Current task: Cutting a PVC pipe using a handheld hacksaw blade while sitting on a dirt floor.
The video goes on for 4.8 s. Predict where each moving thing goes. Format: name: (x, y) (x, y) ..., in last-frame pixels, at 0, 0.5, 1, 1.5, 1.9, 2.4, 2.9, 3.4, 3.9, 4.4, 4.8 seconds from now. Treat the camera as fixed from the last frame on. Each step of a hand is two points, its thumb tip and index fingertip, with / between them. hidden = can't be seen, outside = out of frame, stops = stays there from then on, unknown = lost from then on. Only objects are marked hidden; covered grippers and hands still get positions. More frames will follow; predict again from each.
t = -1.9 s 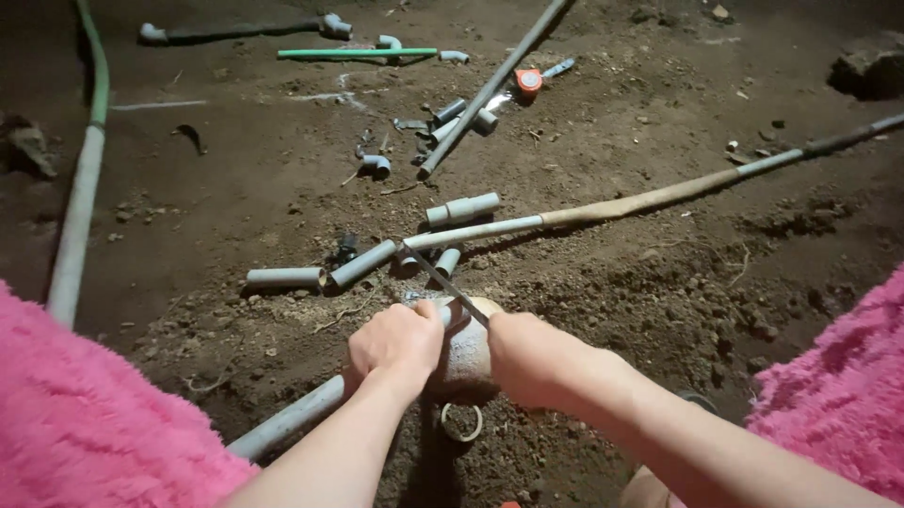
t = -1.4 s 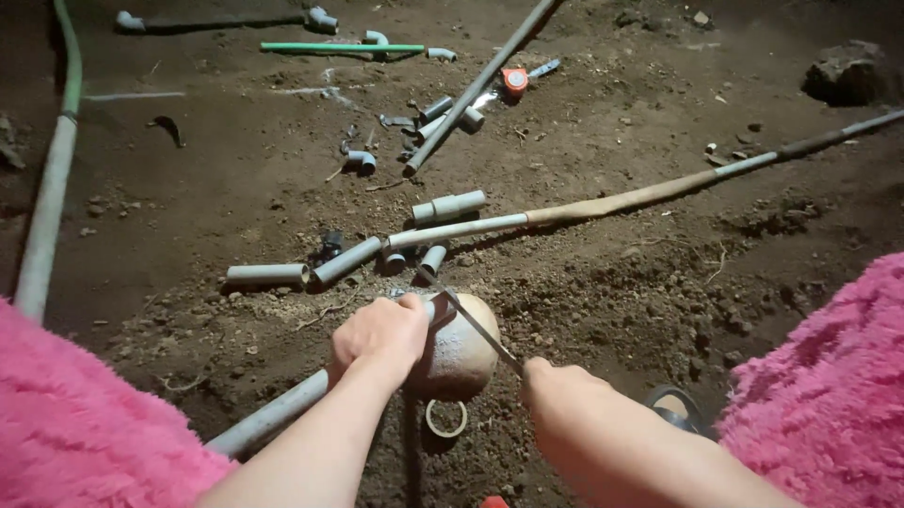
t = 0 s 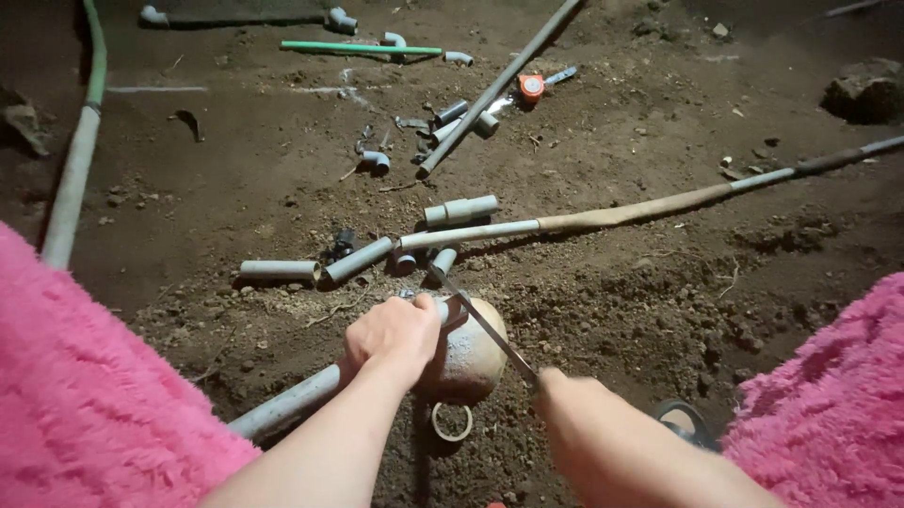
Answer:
gray PVC pipe: (328, 381) (320, 353) (336, 380) (341, 386) (342, 390) (343, 389) (331, 371) (332, 374) stops
hacksaw blade: (507, 349) (479, 323) (502, 340) (485, 304) (486, 308) (460, 288) (498, 223) (490, 204) (510, 327) (516, 334) (518, 333)
right hand: (558, 444)/(606, 418) (521, 380)/(518, 397) (538, 404)/(527, 411) (527, 361)/(534, 402) (541, 380)/(530, 407) (503, 351)/(506, 368) (538, 321)/(541, 338) (530, 330)/(537, 332) (547, 380)/(531, 340) (583, 421)/(536, 340) (594, 434)/(536, 347)

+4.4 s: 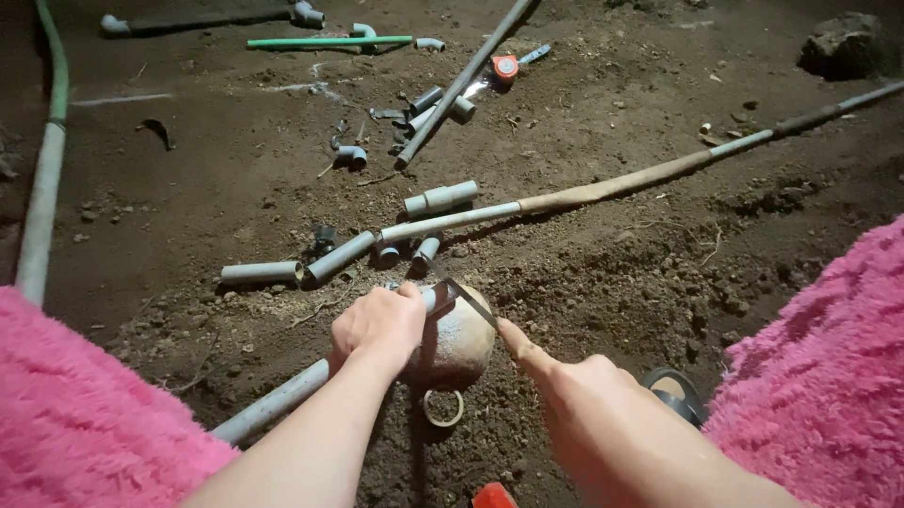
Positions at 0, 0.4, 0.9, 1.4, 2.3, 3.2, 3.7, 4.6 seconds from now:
hacksaw blade: (490, 319) (491, 318) (487, 319) (485, 317) (494, 317) (468, 293) (450, 277) (481, 309)
right hand: (560, 400)/(511, 324) (570, 411)/(511, 330) (571, 422)/(503, 326) (574, 423)/(505, 319) (560, 391)/(514, 324) (530, 359)/(476, 320) (502, 328)/(461, 300) (553, 392)/(493, 331)

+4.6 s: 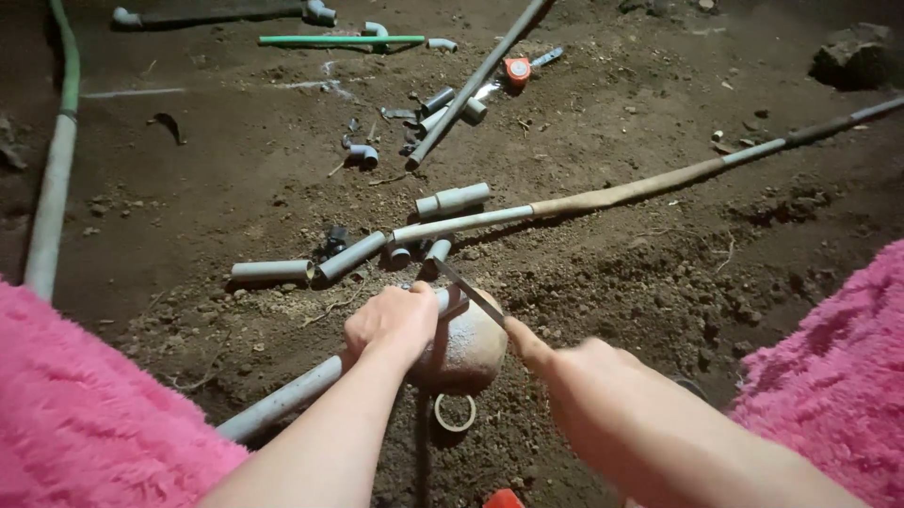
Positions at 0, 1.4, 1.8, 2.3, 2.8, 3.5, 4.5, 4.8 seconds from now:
hacksaw blade: (494, 313) (465, 285) (501, 321) (493, 317) (466, 291) stops
right hand: (568, 399)/(506, 335) (483, 335)/(479, 326) (590, 424)/(529, 330) (565, 412)/(506, 339) (525, 352)/(473, 302) (530, 367)/(470, 306) (522, 353)/(462, 299) (530, 368)/(468, 303)

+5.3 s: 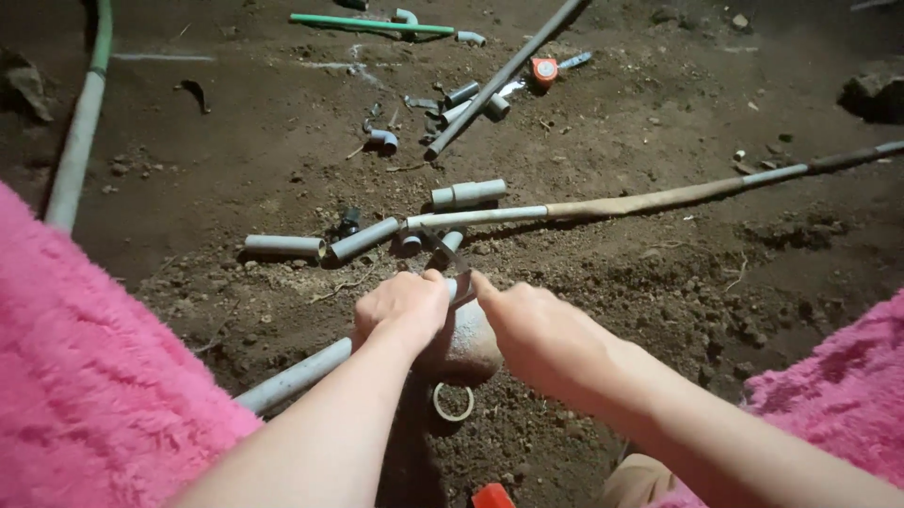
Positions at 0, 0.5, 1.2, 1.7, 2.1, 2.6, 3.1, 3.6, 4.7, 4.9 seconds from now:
gray PVC pipe: (340, 351) (338, 349) (340, 341) (341, 330) (328, 308) (335, 326) (369, 296) (381, 224) (391, 260) (381, 287)
hacksaw blade: (468, 272) (496, 301) (475, 272) (488, 265) (485, 246) (486, 235) (569, 214) (568, 164) (598, 182) (599, 191)
left hand: (420, 274)/(410, 297) (416, 263)/(406, 314) (426, 273)/(413, 296) (435, 265)/(424, 290) (440, 264)/(429, 287) (429, 239)/(440, 277) (457, 215)/(470, 262) (481, 158)/(469, 206) (497, 206)/(481, 241) (486, 231)/(491, 260)
right hand: (514, 335)/(473, 284) (522, 329)/(565, 445) (508, 321)/(490, 305) (489, 290)/(489, 329) (506, 273)/(480, 275) (509, 297)/(498, 318) (556, 270)/(548, 287) (573, 169)/(560, 203) (560, 203)/(559, 211) (553, 202)/(554, 218)

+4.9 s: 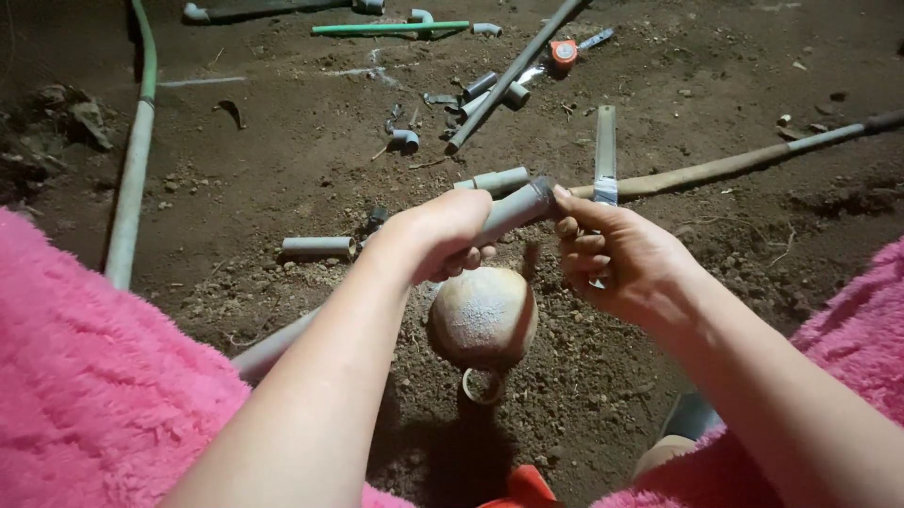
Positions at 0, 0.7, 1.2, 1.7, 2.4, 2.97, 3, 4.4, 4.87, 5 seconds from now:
gray PVC pipe: (387, 279) (360, 279) (352, 261) (344, 272) (350, 290) (360, 297) (359, 297) (397, 301) (381, 307) (380, 304)
hacksaw blade: (606, 172) (599, 144) (543, 147) (536, 144) (554, 169) (559, 219) (558, 219) (582, 173) (584, 192) (584, 192)
left hand: (489, 220)/(496, 249) (471, 206)/(485, 238) (485, 203)/(470, 241) (483, 213)/(466, 242) (487, 224)/(470, 256) (471, 231)/(459, 264) (472, 233)/(460, 266) (469, 214)/(491, 263) (468, 204)/(468, 241) (471, 201)/(468, 240)
right hand: (557, 187)/(561, 203) (542, 196)/(553, 205) (545, 238)/(552, 240) (542, 241)/(546, 243) (546, 256)/(550, 259) (543, 259)/(544, 259) (542, 259)/(544, 259) (531, 213)/(555, 227) (539, 221)/(559, 224) (536, 219)/(563, 226)

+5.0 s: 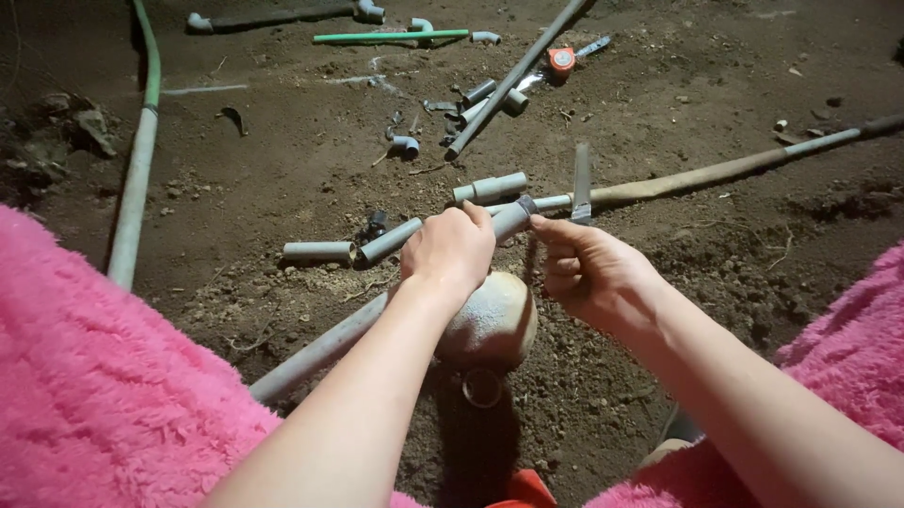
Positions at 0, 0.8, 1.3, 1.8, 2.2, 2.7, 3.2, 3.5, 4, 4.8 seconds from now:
gray PVC pipe: (381, 308) (368, 283) (388, 299) (369, 315) (375, 319) (351, 330) (357, 358) stops
hacksaw blade: (582, 196) (591, 184) (586, 145) (554, 135) (542, 143) (538, 213) (521, 309) (536, 319) (479, 266) (465, 258)
left hand: (470, 206)/(468, 245) (476, 217)/(473, 273) (469, 224)/(483, 250) (473, 257)/(476, 291) (487, 266)/(485, 306) (432, 265)/(430, 292) (431, 275)/(425, 317) stops
right hand: (534, 223)/(562, 230) (540, 225)/(566, 225) (530, 199)/(527, 201) (518, 243)/(525, 239) (553, 249)/(518, 246) (539, 273)/(533, 299) (574, 367)/(533, 314) (631, 411)/(557, 324) (527, 315)/(489, 297) (504, 298)/(484, 295)

